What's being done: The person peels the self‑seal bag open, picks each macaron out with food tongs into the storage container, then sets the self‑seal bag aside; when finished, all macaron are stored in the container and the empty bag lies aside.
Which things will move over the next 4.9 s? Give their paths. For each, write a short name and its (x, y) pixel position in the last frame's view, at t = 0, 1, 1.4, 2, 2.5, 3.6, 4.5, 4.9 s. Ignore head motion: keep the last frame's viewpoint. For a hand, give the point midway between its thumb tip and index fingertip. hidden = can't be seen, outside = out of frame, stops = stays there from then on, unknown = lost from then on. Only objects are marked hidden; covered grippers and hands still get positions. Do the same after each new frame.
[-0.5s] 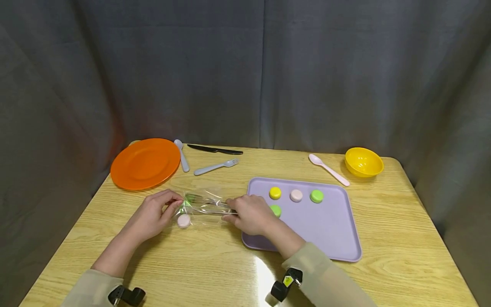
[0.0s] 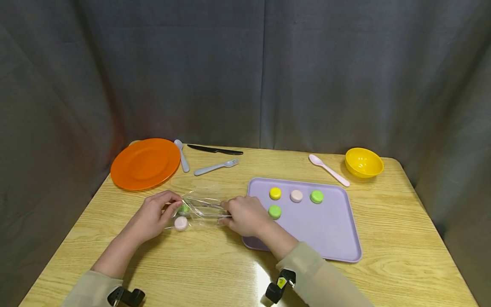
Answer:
metal food tongs: (215, 211) (238, 210) (264, 210) (306, 209) (328, 220) (300, 216) (247, 215) (230, 216)
green macaron: (184, 208) (203, 206) (229, 205) (272, 199) (295, 208) (296, 213) stops
right hand: (224, 215) (248, 216) (271, 214) (315, 220) (337, 230) (309, 224) (260, 220) (239, 218)

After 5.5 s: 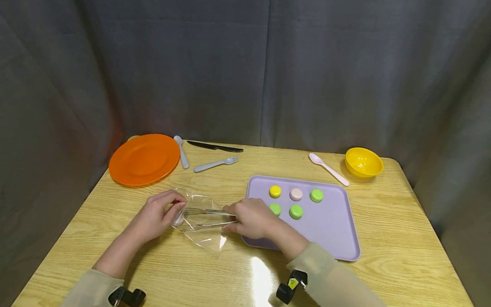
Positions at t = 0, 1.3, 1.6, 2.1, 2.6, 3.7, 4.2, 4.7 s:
metal food tongs: (218, 218) (245, 213) (268, 209) (304, 208) (335, 216) (359, 221) (380, 215) (387, 219)
pale pink macaron: (178, 219) (214, 213) (235, 205) (269, 199) (300, 203) (318, 213) stops
right hand: (227, 221) (260, 217) (277, 212) (313, 217) (342, 226) (364, 232) (378, 226) (388, 233)

